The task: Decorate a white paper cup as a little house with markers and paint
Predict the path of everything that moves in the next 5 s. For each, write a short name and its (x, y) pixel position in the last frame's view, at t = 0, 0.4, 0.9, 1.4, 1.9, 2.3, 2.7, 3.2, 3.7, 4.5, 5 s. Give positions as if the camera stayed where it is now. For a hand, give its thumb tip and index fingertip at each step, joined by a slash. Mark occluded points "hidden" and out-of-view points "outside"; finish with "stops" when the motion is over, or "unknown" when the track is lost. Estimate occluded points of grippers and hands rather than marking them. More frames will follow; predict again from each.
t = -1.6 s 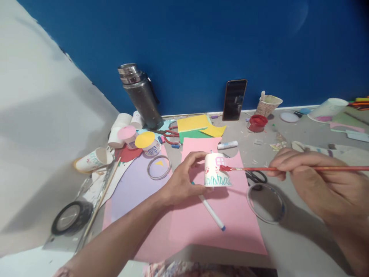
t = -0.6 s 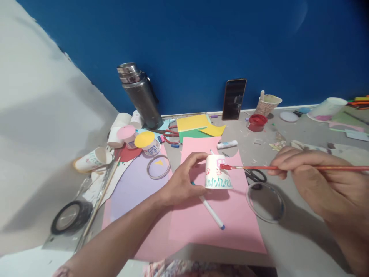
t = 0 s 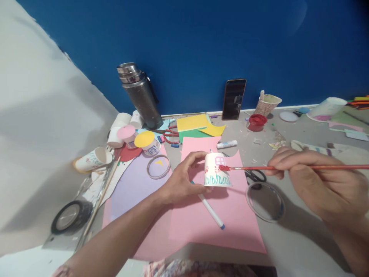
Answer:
red paintbrush: (295, 168) (295, 168) (296, 170) (297, 167) (299, 165) (305, 154) (305, 157) (301, 163) stops
right hand: (296, 165)/(280, 172) (293, 168)/(278, 172) (291, 168)/(275, 172) (293, 167)/(277, 171) (298, 164)/(284, 166) (296, 153)/(290, 153) (283, 153)/(281, 156) (277, 161)/(273, 166) (282, 159)/(279, 166) (278, 159)/(274, 167) (281, 156)/(276, 165)

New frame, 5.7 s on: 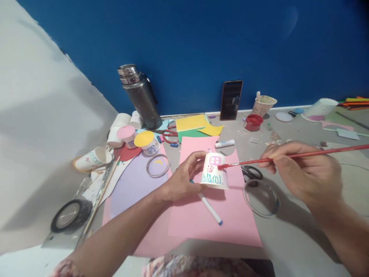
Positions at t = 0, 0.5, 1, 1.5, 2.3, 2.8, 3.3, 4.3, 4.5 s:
right hand: (275, 153)/(270, 162) (279, 154)/(274, 163) (273, 158)/(270, 164) (277, 156)/(274, 164) (278, 158)/(275, 166) (277, 159)/(277, 165) (276, 161)/(277, 166) (278, 160)/(276, 167) (276, 163)/(274, 169)

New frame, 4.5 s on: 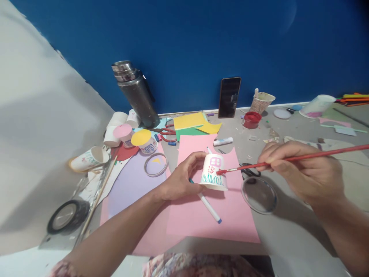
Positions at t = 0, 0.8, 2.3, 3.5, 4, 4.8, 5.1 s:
decorated white paper cup: (214, 172) (212, 167) (213, 167) (216, 179) (215, 179) (200, 158) (198, 157)
red paintbrush: (291, 159) (322, 145) (241, 179) (237, 183) (236, 183) (247, 171) (249, 169)
left hand: (209, 193)/(211, 159) (209, 189)/(208, 153) (207, 186)/(206, 152) (221, 208)/(216, 160) (220, 204)/(219, 161) (203, 173)/(195, 145) (199, 172)/(194, 145)
right hand: (273, 161)/(271, 167) (289, 138)/(275, 142) (223, 182)/(221, 151) (222, 193)/(218, 153) (222, 194)/(218, 158) (233, 160)/(230, 149) (237, 155)/(233, 148)

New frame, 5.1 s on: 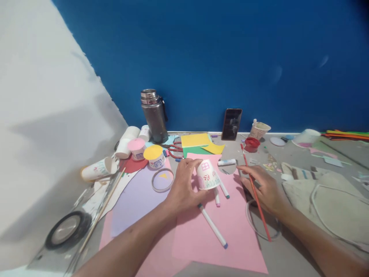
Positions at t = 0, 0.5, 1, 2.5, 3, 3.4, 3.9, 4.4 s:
decorated white paper cup: (207, 175) (202, 170) (197, 167) (216, 179) stops
red paintbrush: (254, 190) (268, 172) (260, 173) (280, 167) stops
left hand: (207, 190)/(204, 163) (198, 181)/(200, 160) (194, 183)/(201, 159) (216, 199)/(212, 166) (212, 196)/(212, 163) (218, 201)/(213, 164) (217, 202)/(214, 165) (215, 200)/(212, 165)
right hand: (242, 176)/(238, 169) (258, 161)/(252, 155) (265, 163)/(255, 152) (223, 199)/(224, 151) (220, 198)/(214, 160) (216, 203)/(216, 163) (216, 201)/(216, 165) (216, 199)/(216, 165)

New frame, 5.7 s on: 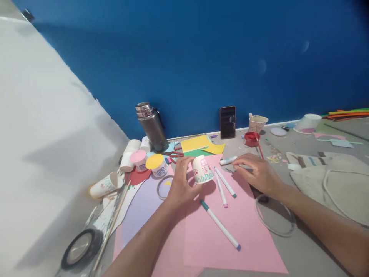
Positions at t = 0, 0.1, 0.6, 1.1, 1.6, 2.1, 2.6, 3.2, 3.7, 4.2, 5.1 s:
uncapped white marker with green end: (225, 182) (225, 182) (223, 179) (222, 171) (226, 176) (244, 143) (247, 144) (263, 161) (264, 144) (245, 119) (241, 121)
left hand: (203, 182)/(197, 160) (201, 181)/(195, 159) (202, 177)/(193, 157) (204, 178)/(192, 158) (204, 179)/(195, 159) (206, 183)/(197, 161) (202, 184)/(199, 163) (198, 183)/(205, 164) (205, 185)/(206, 158) (222, 126)/(217, 121) (226, 125)/(225, 121)
right hand: (236, 165)/(231, 168) (235, 166)/(231, 170) (227, 187)/(223, 182) (234, 183)/(221, 177) (232, 180)/(222, 176) (247, 141)/(242, 146) (237, 145)/(235, 148) (247, 164)/(239, 162) (251, 148)/(244, 145) (240, 129)/(234, 123) (239, 128)/(233, 124)

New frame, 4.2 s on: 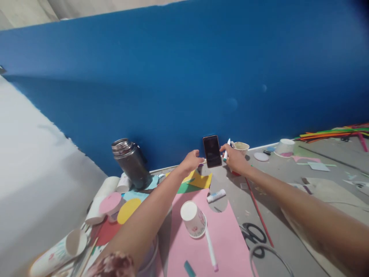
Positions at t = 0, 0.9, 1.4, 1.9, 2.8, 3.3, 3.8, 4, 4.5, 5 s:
decorated white paper cup: (194, 219) (194, 219) (194, 219) (194, 219) (194, 219) (194, 219) (194, 219) (193, 208) (195, 227) (195, 230)
uncapped white marker with green end: (227, 150) (225, 152) (227, 152) (237, 159) (262, 176) (265, 175) (262, 177) (264, 177) (262, 177) (352, 146)
left hand: (207, 157)/(202, 151) (211, 155)/(210, 150) unknown

